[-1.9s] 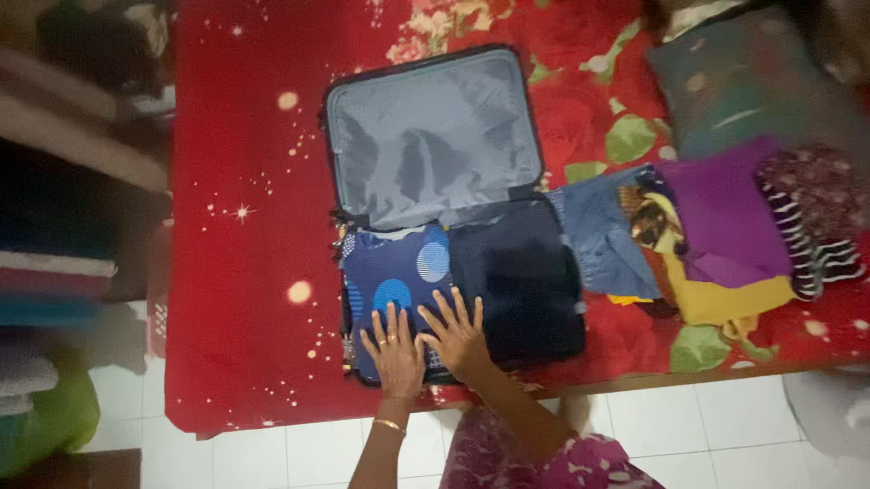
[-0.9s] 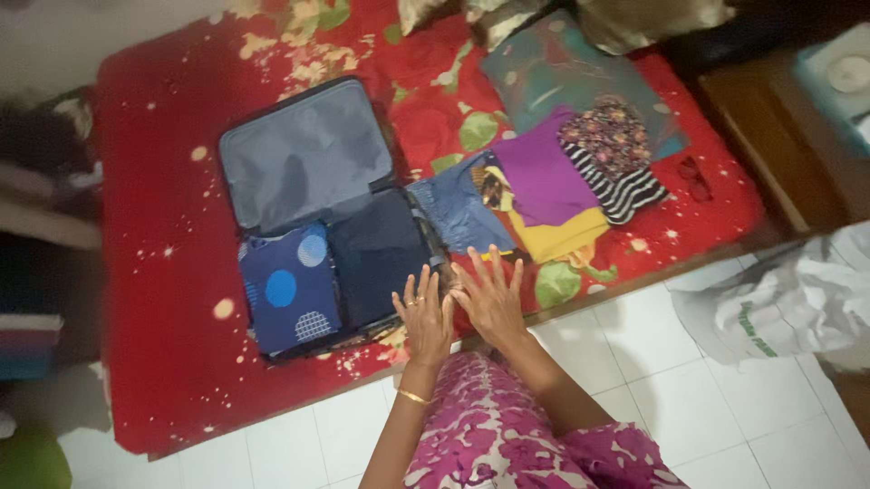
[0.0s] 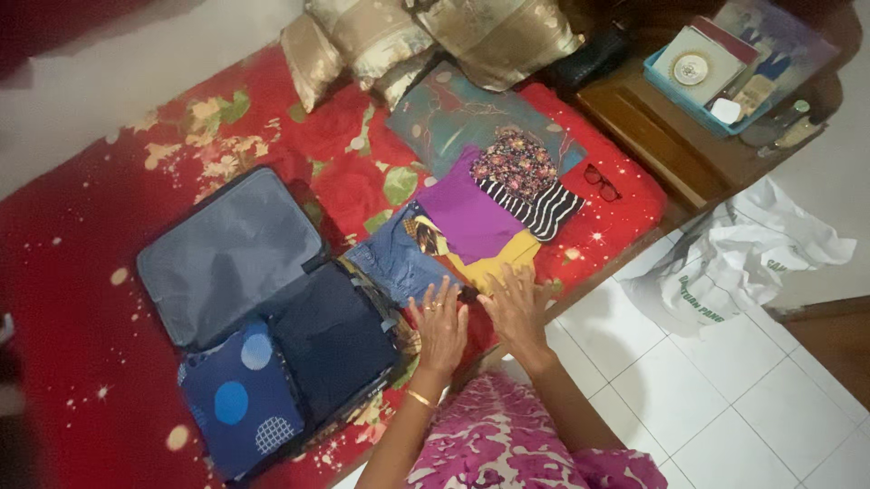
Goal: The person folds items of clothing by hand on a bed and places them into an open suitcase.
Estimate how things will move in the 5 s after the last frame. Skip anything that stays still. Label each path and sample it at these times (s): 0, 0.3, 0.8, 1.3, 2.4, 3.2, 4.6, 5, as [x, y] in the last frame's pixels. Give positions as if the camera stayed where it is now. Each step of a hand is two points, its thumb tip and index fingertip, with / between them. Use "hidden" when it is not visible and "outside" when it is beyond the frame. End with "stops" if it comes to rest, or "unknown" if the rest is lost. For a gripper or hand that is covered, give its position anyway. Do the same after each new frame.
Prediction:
dark floral-print garment: [517, 163] [517, 163] [517, 163] [517, 163] [501, 162] [492, 200] [467, 206] [469, 208]
left hand: [465, 309]/[454, 285] [473, 293]/[464, 268] [518, 251]/[509, 225] [528, 222]/[517, 197] [497, 197]/[487, 168] [460, 252]/[460, 234] [455, 216]/[438, 213] [451, 223]/[447, 227]
right hand: [480, 299]/[489, 273] [501, 279]/[505, 252] [532, 238]/[532, 216] [531, 208]/[529, 190] [499, 175]/[501, 170] [511, 197]/[523, 193] [479, 195]/[474, 177] [485, 184]/[483, 181]

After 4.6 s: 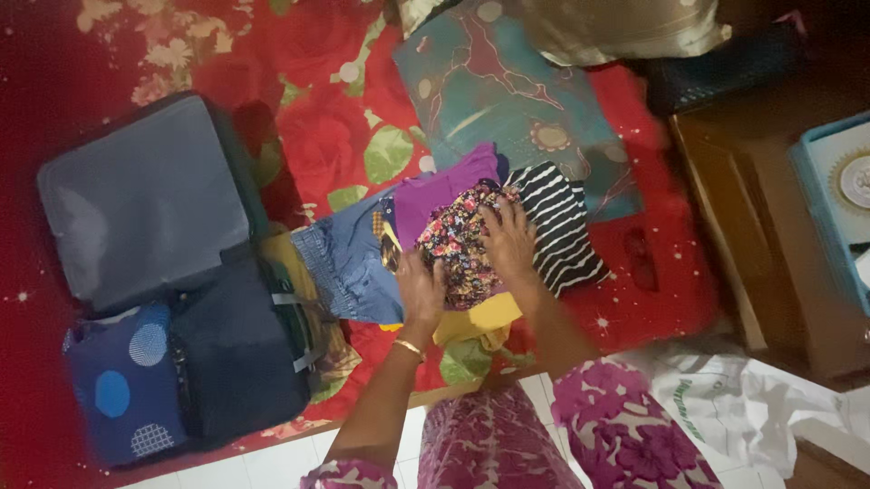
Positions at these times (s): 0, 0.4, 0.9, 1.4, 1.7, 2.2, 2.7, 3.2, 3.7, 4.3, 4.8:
dark floral-print garment: [465, 244] [468, 243] [463, 194] [465, 237] [479, 270] [497, 299] [475, 293] [428, 251] [371, 287] [319, 277] [221, 258]
left hand: [438, 262]/[420, 249] [439, 255]/[433, 257] [389, 208]/[390, 198] [341, 201]/[350, 195] [386, 219]/[395, 213] [466, 276]/[449, 265] [414, 308]/[410, 296] [234, 233]/[237, 211] [249, 290]/[213, 286] [74, 190]/[116, 183] outside
right hand: [484, 238]/[486, 212] [495, 231]/[493, 225] [562, 152]/[563, 136] [599, 147]/[604, 135] [565, 198]/[568, 174] [469, 299]/[456, 257] [477, 263]/[474, 238] [528, 243]/[505, 199] [536, 227]/[495, 192] [326, 349]/[335, 305] [253, 322]/[257, 199]

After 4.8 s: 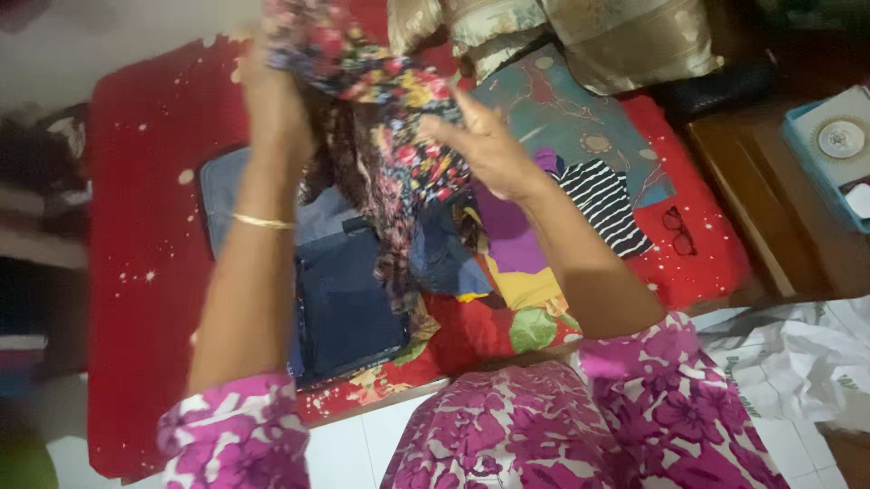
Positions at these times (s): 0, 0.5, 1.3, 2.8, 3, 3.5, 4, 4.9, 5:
dark floral-print garment: [385, 136] [429, 211] [530, 135] [539, 223] [539, 213] [531, 198] stops
left hand: [283, 24]/[299, 22] [489, 200]/[476, 174] [440, 201]/[438, 190] [483, 329]/[480, 322] [464, 307]/[463, 303] [456, 238]/[454, 215] [490, 273]/[488, 263] [498, 219]/[496, 214] [497, 203]/[497, 195]
right hand: [429, 124]/[422, 90] [497, 159]/[500, 158] [605, 68]/[613, 61] [635, 282]/[628, 280] [641, 266]/[637, 265] [609, 199]/[604, 189] [581, 244]/[575, 233] [584, 194]/[581, 184] [572, 180]/[569, 171]

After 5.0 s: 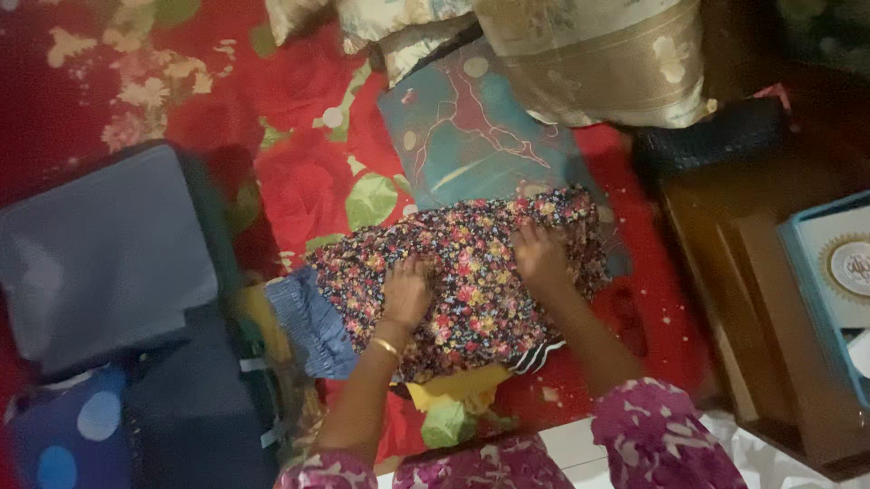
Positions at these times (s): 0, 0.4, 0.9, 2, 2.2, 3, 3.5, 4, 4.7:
dark floral-print garment: [462, 280] [463, 278] [462, 280] [449, 285] [452, 302] [461, 307] [468, 301] [476, 303] [475, 299]
left hand: [423, 281]/[423, 268] [438, 233]/[437, 213] [464, 228]/[460, 192] [323, 262]/[320, 252] [348, 333]/[348, 313] [422, 354]/[411, 326] [456, 363]/[446, 330] [531, 355]/[528, 319] [546, 335]/[553, 304]
right hand: [521, 249]/[518, 236] [494, 214]/[486, 197] [482, 202]/[482, 201] [544, 218]/[530, 199] [554, 275]/[543, 260] [430, 341]/[430, 309] [473, 340]/[478, 307] [544, 329]/[552, 299] [562, 285]/[579, 241]

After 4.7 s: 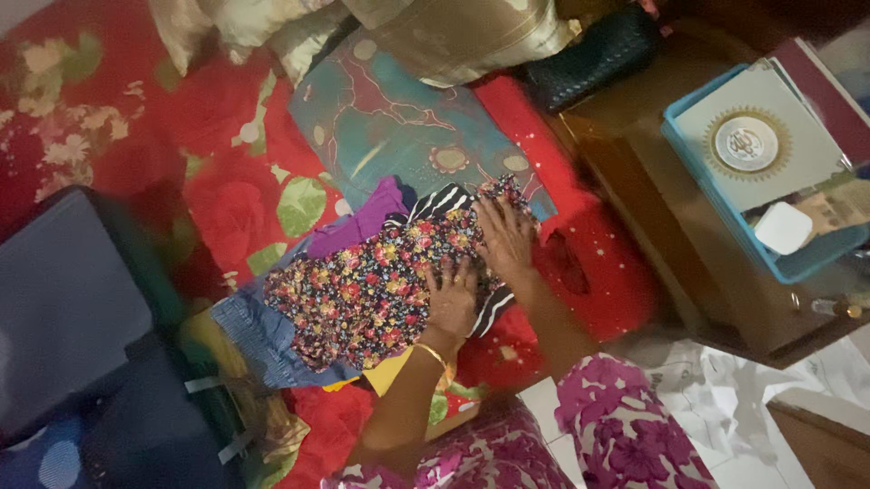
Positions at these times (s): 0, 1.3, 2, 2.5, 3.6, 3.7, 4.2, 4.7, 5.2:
dark floral-print garment: [391, 278] [332, 316] [347, 304] [333, 304] [322, 313] [330, 310] [335, 308] [357, 297] [346, 303]
left hand: [468, 298]/[470, 267] [379, 310]/[371, 291] [327, 348]/[305, 326] [382, 321]/[363, 294] [386, 316]/[359, 278] [399, 316]/[375, 278] [373, 305]/[374, 284] [354, 336]/[339, 325] [373, 315]/[358, 289]
right hand: [476, 247]/[478, 201] [365, 269]/[368, 263] [369, 313]/[358, 297] [395, 286]/[399, 256] [373, 283]/[375, 261] [385, 279]/[386, 258] [382, 283]/[372, 257] [367, 321]/[352, 302] [383, 300]/[377, 275]

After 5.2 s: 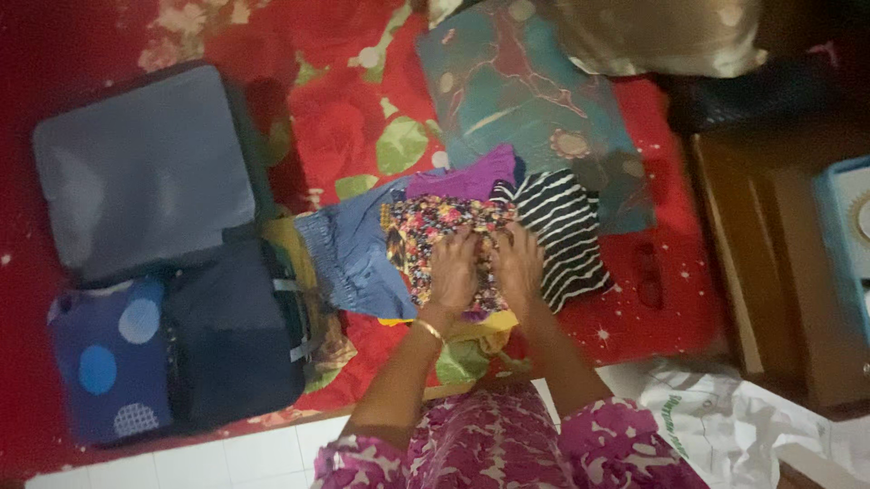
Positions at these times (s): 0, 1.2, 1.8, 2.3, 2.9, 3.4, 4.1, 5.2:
dark floral-print garment: [455, 249] [454, 256] [468, 203] [466, 243] [461, 242] [463, 244] [481, 280] [337, 357]
left hand: [477, 268]/[472, 238] [424, 230]/[428, 217] [431, 256]/[438, 239] [444, 274]/[426, 266] [433, 273]/[425, 271] [444, 273]/[436, 275] [453, 289]/[453, 282] [309, 366]/[306, 348]
right hand: [491, 256]/[495, 230] [474, 228]/[473, 217] [493, 248]/[485, 233] [514, 259]/[543, 241] [492, 251]/[512, 238] [501, 252]/[504, 238] [508, 292]/[522, 261] [359, 367]/[388, 313]

